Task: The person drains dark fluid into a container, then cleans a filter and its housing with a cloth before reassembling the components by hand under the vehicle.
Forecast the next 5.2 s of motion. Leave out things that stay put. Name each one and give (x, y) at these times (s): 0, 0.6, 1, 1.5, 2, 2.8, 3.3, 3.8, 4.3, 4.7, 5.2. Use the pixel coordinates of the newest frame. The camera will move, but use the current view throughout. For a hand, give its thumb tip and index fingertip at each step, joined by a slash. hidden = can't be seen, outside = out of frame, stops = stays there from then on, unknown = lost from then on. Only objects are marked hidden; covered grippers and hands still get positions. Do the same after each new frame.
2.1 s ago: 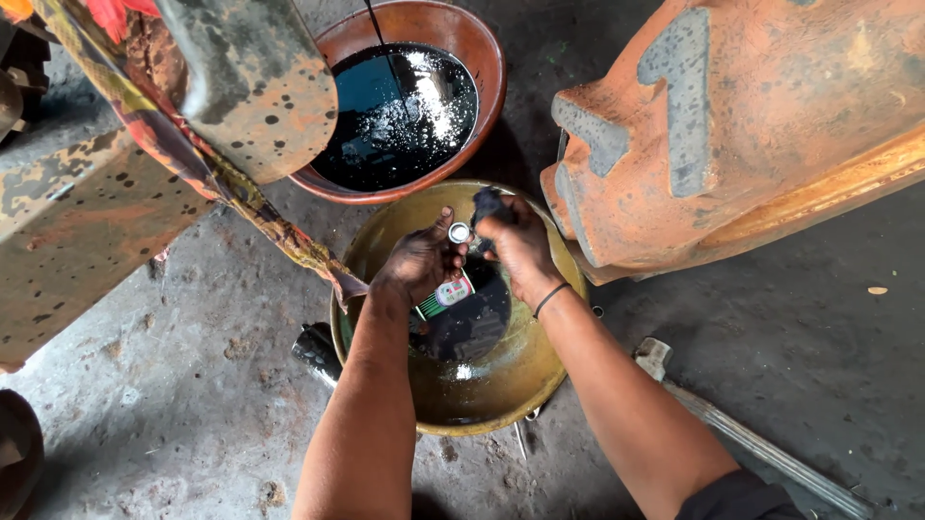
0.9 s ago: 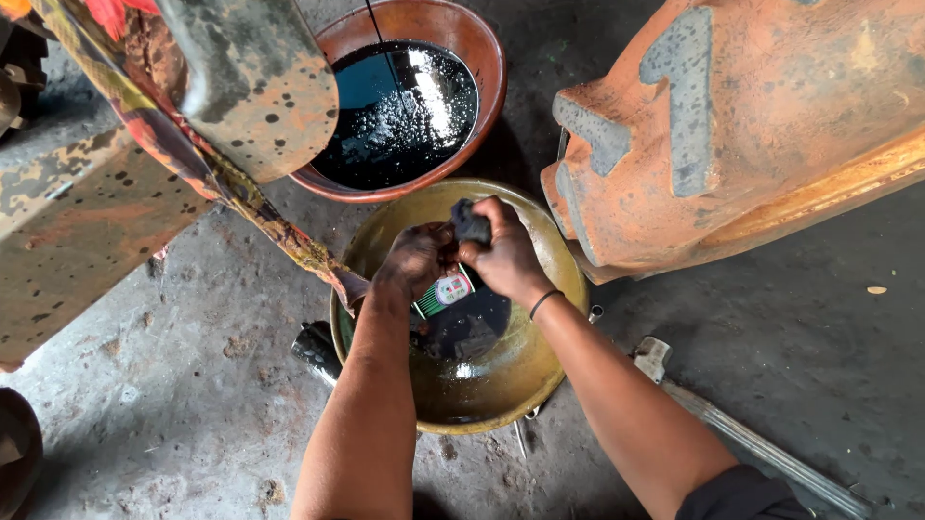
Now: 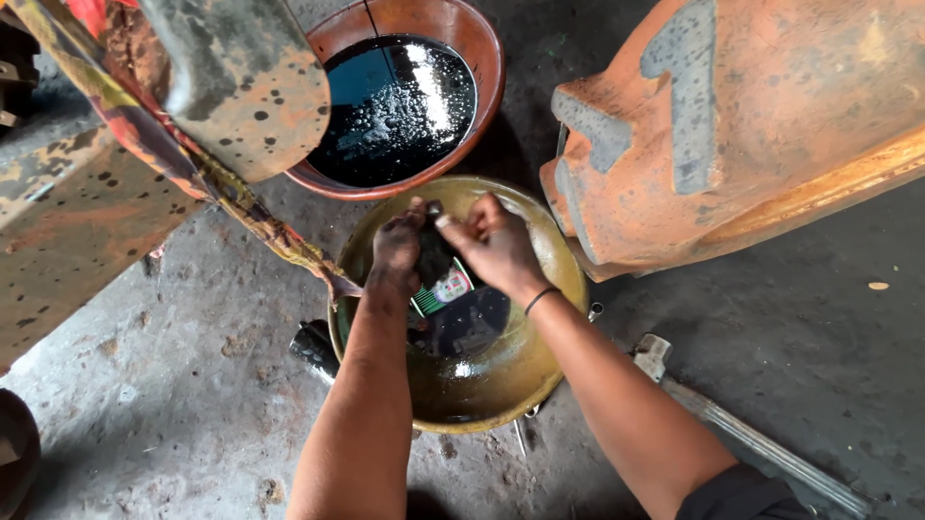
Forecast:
small round metal plug: (435, 212) (463, 218) (475, 238) (472, 228) hidden hidden hidden hidden hidden hidden hidden
dark ragged cloth: (432, 251) (452, 258) (460, 216) (451, 211) (467, 206) (434, 218) (444, 217) (435, 225) (438, 224) (450, 216) (435, 173)
left hand: (420, 196)/(435, 208) (455, 200)/(462, 210) (421, 177)/(442, 191) (431, 172)/(442, 191) (484, 195)/(473, 199) (417, 197)/(418, 187) (416, 193)/(422, 197) (422, 200)/(420, 204) (416, 201)/(424, 203) (421, 195)/(444, 193) (402, 163)/(429, 147)
right hand: (449, 235)/(469, 221) (466, 221)/(471, 214) (482, 234)/(482, 232) (482, 220)/(486, 220) (493, 221)/(496, 217) (538, 414)/(541, 413) (645, 329)/(659, 327) (655, 306)/(667, 295) (615, 324)/(642, 325) (448, 337)/(496, 335) (465, 132)/(463, 137)

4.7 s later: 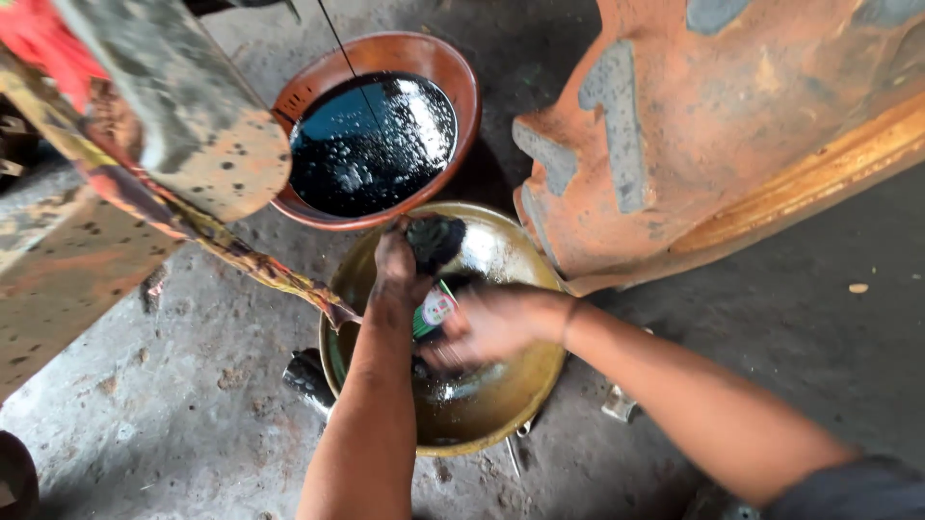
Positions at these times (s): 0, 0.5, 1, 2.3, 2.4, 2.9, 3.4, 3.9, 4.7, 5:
dark ragged cloth: (434, 240) (416, 202) (440, 116) (364, 39) (365, 42) (384, 173) (423, 205) (423, 232) (385, 212) (315, 265)
left hand: (406, 221)/(427, 218) (384, 194)/(409, 178) (390, 165)/(396, 152) (355, 30)/(369, 27) (362, 61)/(384, 73) (327, 139)/(332, 139) (359, 186)/(375, 178) (335, 208)/(346, 201) (380, 241)/(346, 226) (322, 241)/(318, 241)
right hand: (429, 357)/(476, 353) (441, 164)/(440, 168) (444, 121)/(459, 86) (398, 21)/outside (394, 29)/outside (369, 118)/(374, 103) (431, 172)/(426, 164) (428, 199)/(418, 205) (394, 179)/(376, 183) (300, 373)/(363, 368)

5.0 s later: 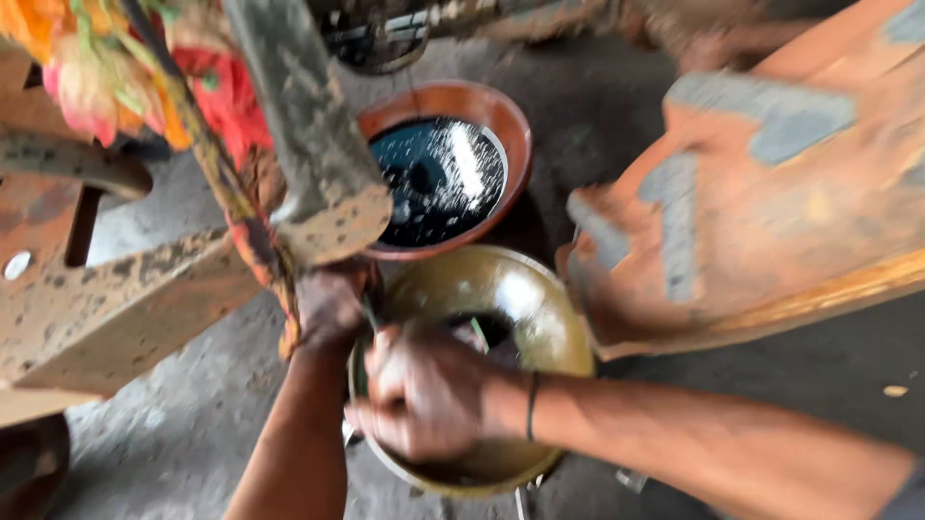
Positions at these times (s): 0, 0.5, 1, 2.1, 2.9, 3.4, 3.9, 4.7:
dark ragged cloth: (371, 311) (445, 382) (497, 363) hidden hidden hidden hidden outside
black cylindrical filter housing: (336, 399) (336, 399) (336, 399) (336, 399) (343, 402) (347, 404) (369, 357) (488, 393)
small dark cloth scrap: hidden hidden hidden (523, 317) (501, 362) (501, 367) (506, 353) (497, 325)
left hand: (374, 281)/(369, 280) (390, 316)/(381, 309) (400, 259)/(398, 255) (519, 327)/(524, 297) (370, 367)/(351, 359) (367, 387)/(330, 392) (373, 335)/(385, 327) (469, 344)/(494, 344)
right hand: (359, 422)/(410, 424) (555, 442)/(567, 429) (553, 316)/(563, 307) (507, 341)/(515, 343) (497, 394)/(502, 372) (507, 401)/(505, 374) (496, 401)/(490, 377) (497, 316)/(484, 319)

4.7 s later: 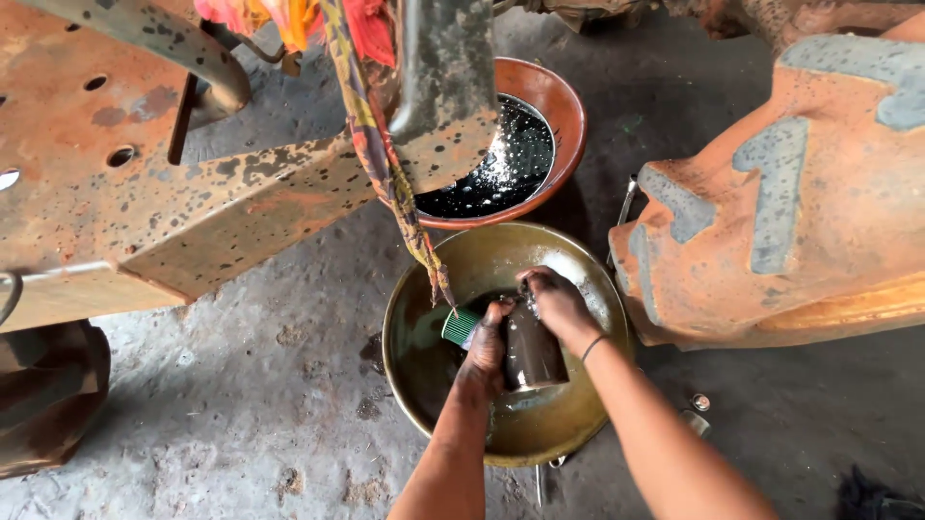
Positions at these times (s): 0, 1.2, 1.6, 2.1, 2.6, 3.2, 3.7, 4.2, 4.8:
black cylindrical filter housing: (530, 347) (520, 332) (512, 311) (510, 332) (480, 308) (493, 315) (523, 320) (531, 330) (540, 346)
small dark cloth scrap: (532, 289) hidden hidden hidden (526, 344) (535, 301) (529, 297) (538, 307) hidden
left hand: (505, 303)/(527, 308) (499, 290)/(508, 291) (498, 291)/(495, 300) (469, 300)/(497, 297) (436, 293)/(484, 293) (446, 286)/(485, 288) (495, 278)/(514, 285) (499, 288)/(525, 295) (498, 303)/(527, 305)
right hand: (533, 279)/(517, 283) (528, 276)/(524, 291) (509, 325)/(533, 294) (534, 360)/(540, 328) (518, 374)/(516, 362) (537, 279)/(537, 283) (529, 264)/(513, 274) (536, 284)/(515, 284) (526, 288)/(525, 291)

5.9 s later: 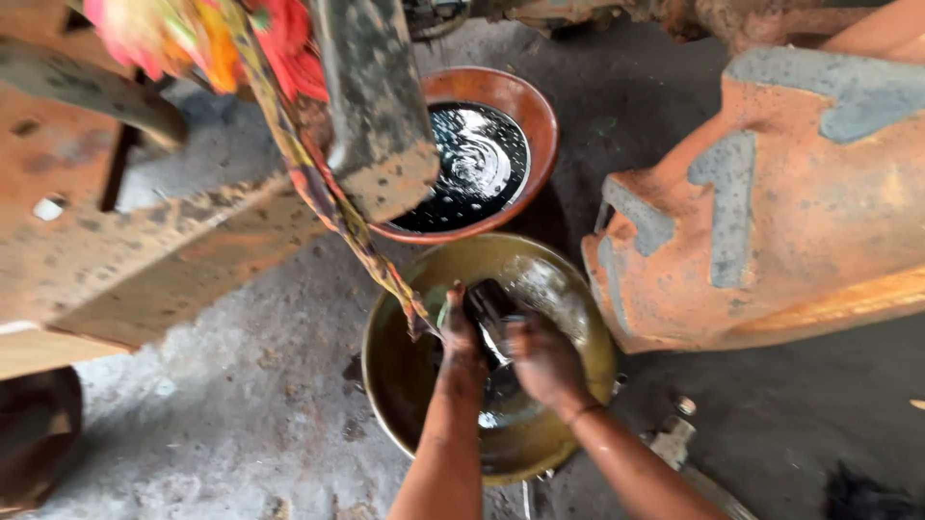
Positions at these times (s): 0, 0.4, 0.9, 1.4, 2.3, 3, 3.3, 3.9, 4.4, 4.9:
black cylindrical filter housing: (494, 321) (497, 319) (521, 322) (499, 338) (513, 373) (507, 369) (489, 353) (510, 363) (511, 367) (513, 352)
small dark cloth scrap: hidden hidden hidden (534, 363) hidden hidden (503, 334) (540, 341) hidden hidden
left hand: (454, 285)/(481, 291) (444, 289)/(487, 286) (479, 297)/(497, 293) (478, 277)/(456, 285) (478, 328)/(499, 319) (466, 330)/(486, 321) (452, 320)/(477, 312) (483, 332)/(483, 320) (547, 364)/(498, 322) (538, 355)/(493, 323)
right hand: (511, 330)/(513, 329) (516, 353)/(543, 306) (503, 367)/(504, 343) (535, 336)/(526, 336) (475, 288)/(475, 319) (505, 344)/(499, 304) (508, 349)/(501, 314) (538, 333)/(521, 331) (503, 308)/(496, 283) (511, 312)/(491, 317)

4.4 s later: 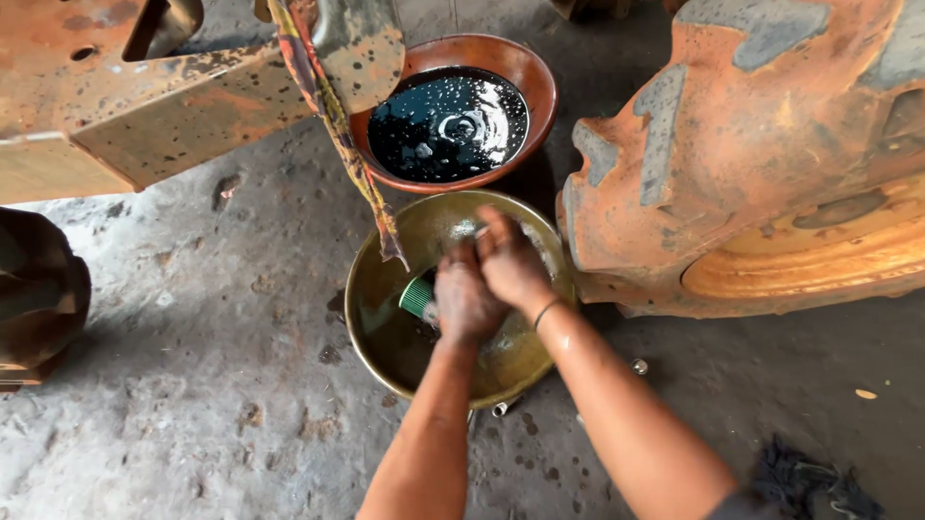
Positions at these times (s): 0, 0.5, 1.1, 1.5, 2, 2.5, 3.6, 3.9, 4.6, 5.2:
black cylindrical filter housing: (484, 282) (489, 273) (471, 287) (458, 278) (447, 280) (454, 281) (470, 256) (491, 263) (477, 269) (486, 274)
small dark cloth scrap: hidden hidden (512, 221) (512, 237) (504, 239) (495, 240) hidden hidden hidden hidden
left hand: (516, 284)/(479, 241) (511, 276)/(475, 246) (489, 284)/(465, 239) (415, 244)/(437, 243) (400, 262)/(448, 263) (407, 249)/(454, 249) (426, 223)/(466, 219) (476, 222)/(481, 222) (448, 225)/(466, 230) (477, 233)/(471, 231)
right hand: (485, 233)/(484, 214) (490, 233)/(473, 239) (502, 211)/(508, 199) (516, 188)/(504, 211) (522, 237)/(523, 259) (499, 249)/(513, 237) (503, 226)/(475, 227) (456, 280)/(460, 259) (499, 242)/(464, 248) (456, 274)/(459, 271)

